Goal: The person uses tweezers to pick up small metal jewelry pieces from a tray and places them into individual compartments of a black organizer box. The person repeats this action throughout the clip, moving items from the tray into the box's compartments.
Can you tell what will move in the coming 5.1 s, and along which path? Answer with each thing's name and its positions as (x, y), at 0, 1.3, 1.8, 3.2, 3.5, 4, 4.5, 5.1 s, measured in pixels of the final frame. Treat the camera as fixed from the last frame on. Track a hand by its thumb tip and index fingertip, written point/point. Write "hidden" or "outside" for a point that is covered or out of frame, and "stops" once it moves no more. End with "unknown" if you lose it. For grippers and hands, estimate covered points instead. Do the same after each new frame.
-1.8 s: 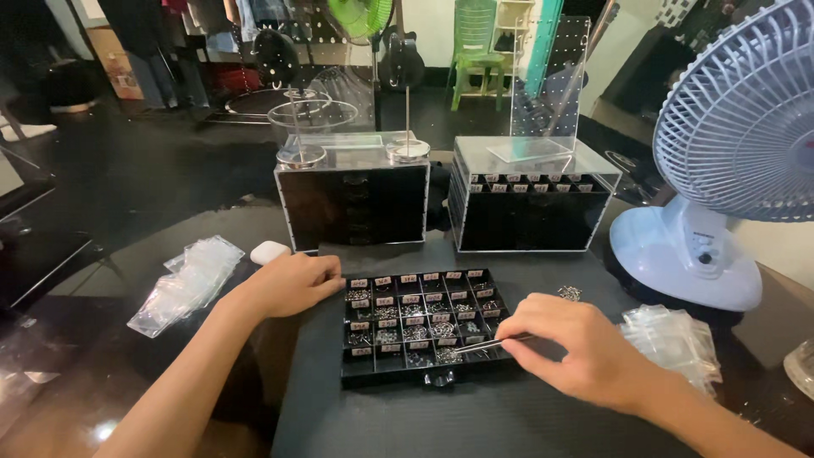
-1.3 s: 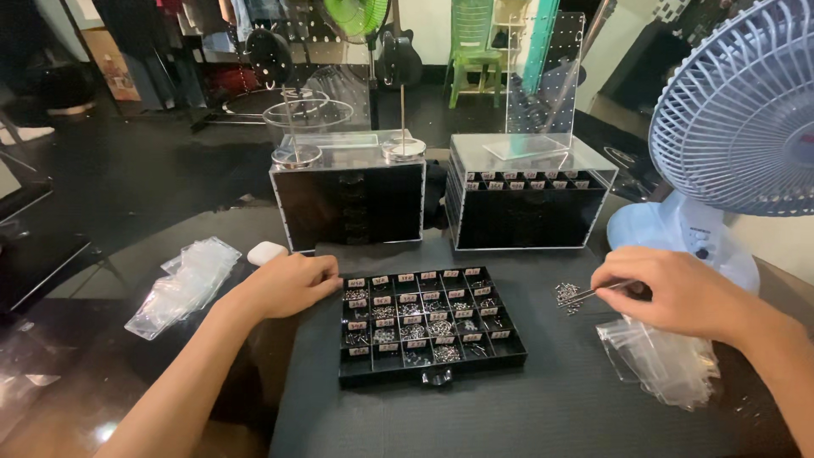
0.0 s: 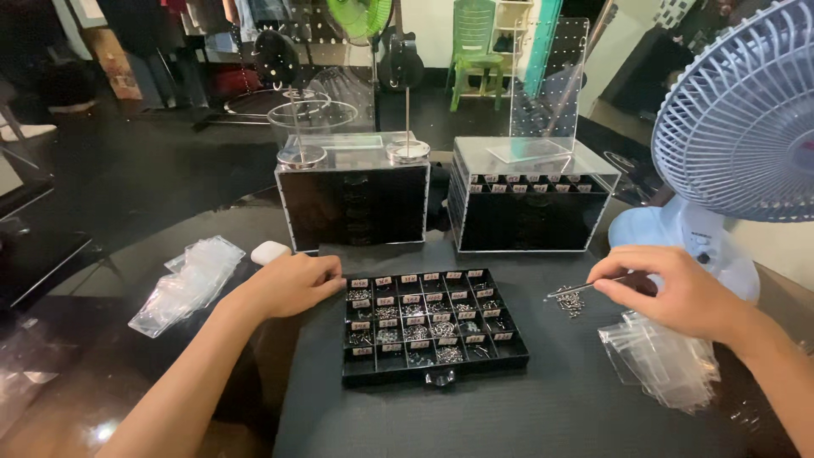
metal tweezers: (591, 285) (601, 298) (602, 294) (596, 288) (609, 299) (606, 294) (588, 291) (553, 309)
right hand: (601, 286)/(594, 295) (608, 299)/(608, 309) (610, 295)/(610, 304) (605, 291)/(602, 298) (615, 300)/(616, 312) (612, 296)/(613, 311) (597, 294)/(590, 298) (561, 312)/(554, 313)

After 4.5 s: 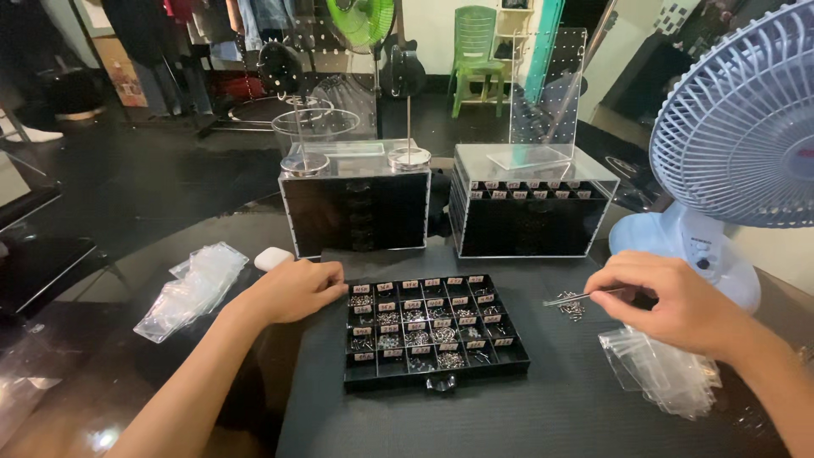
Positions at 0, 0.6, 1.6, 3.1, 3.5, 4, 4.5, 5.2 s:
metal tweezers: (588, 296) (553, 315) (575, 284) (604, 305) (601, 305) (579, 310) (494, 345) (590, 287)
right hand: (597, 299)/(590, 304) (561, 317)/(554, 318) (584, 288)/(582, 295) (608, 307)/(617, 320) (603, 308)/(611, 319) (585, 316)/(589, 322) (503, 349)/(504, 351) (594, 290)/(597, 297)

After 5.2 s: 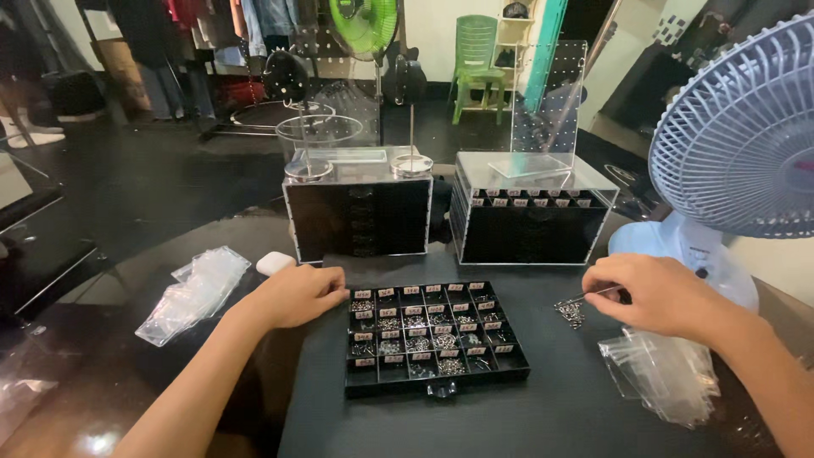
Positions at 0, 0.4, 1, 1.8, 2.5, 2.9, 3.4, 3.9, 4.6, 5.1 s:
metal tweezers: (590, 295) (590, 298) (595, 290) (496, 347) (596, 295) (594, 297) (591, 298) (590, 301) (499, 340) (507, 323)
right hand: (594, 298)/(597, 305) (595, 303)/(598, 310) (600, 294)/(599, 303) (500, 348)/(506, 354) (599, 301)/(599, 308) (593, 303)/(595, 310) (593, 302)/(596, 310) (593, 305)/(597, 316) (508, 342)/(506, 341) (518, 327)/(514, 324)

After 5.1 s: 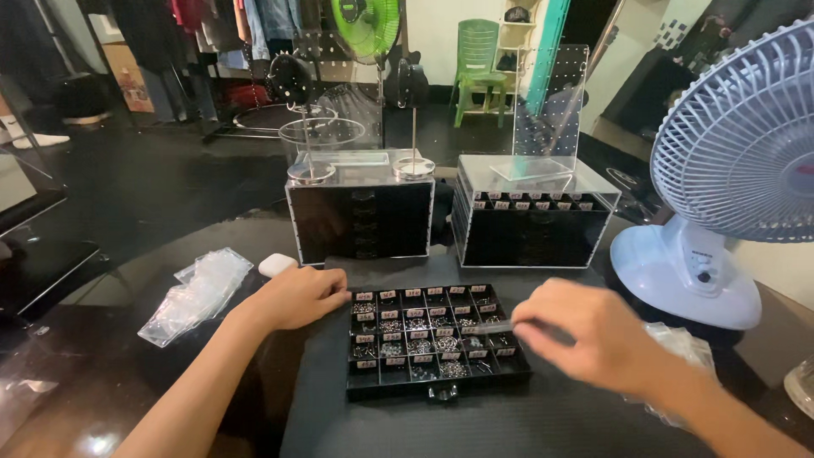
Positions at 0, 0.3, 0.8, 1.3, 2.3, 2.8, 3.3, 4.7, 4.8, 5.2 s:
metal tweezers: (509, 326) (584, 295) (585, 299) (583, 298) (574, 315) (559, 312) (522, 317) (516, 340) (504, 355) (553, 300)
right hand: (520, 330)/(515, 327) (587, 302)/(584, 301) (589, 304)/(587, 307) (587, 301)/(586, 306) (578, 320)/(576, 325) (563, 315)/(563, 322) (528, 323)/(525, 320) (526, 338)/(527, 344) (509, 357)/(509, 361) (562, 308)/(555, 305)

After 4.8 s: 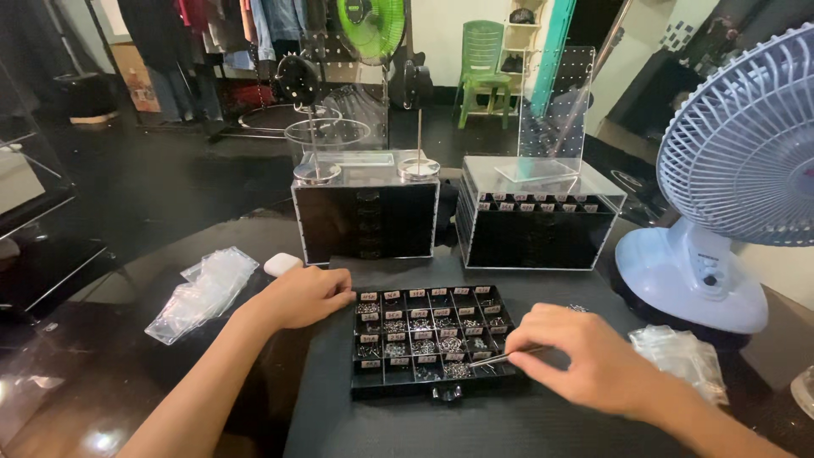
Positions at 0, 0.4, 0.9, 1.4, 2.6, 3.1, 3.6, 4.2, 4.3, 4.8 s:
metal tweezers: (509, 356) (558, 302) (599, 302) (594, 302) (596, 307) (604, 313) (581, 306) (519, 326) (543, 307) (603, 298)
right hand: (514, 358)/(514, 362) (568, 309)/(560, 307) (603, 307)/(601, 311) (601, 304)/(600, 312) (601, 311)/(600, 314) (613, 314)/(618, 326) (585, 309)/(583, 317) (522, 328)/(517, 329) (548, 312)/(543, 312) (607, 302)/(606, 310)

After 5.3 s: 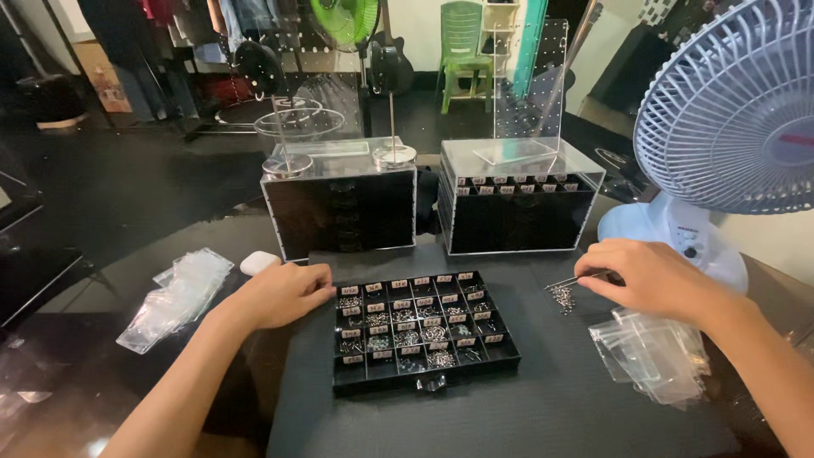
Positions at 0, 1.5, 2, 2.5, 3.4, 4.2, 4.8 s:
metal tweezers: (580, 277) (584, 278) (577, 277) (581, 274) (553, 264) (589, 274) (581, 268)
right hand: (584, 283)/(582, 287) (588, 280)/(588, 287) (582, 281)/(577, 284) (587, 275)/(584, 282) (560, 275)/(553, 273) (593, 276)/(592, 284) (587, 271)/(582, 278)

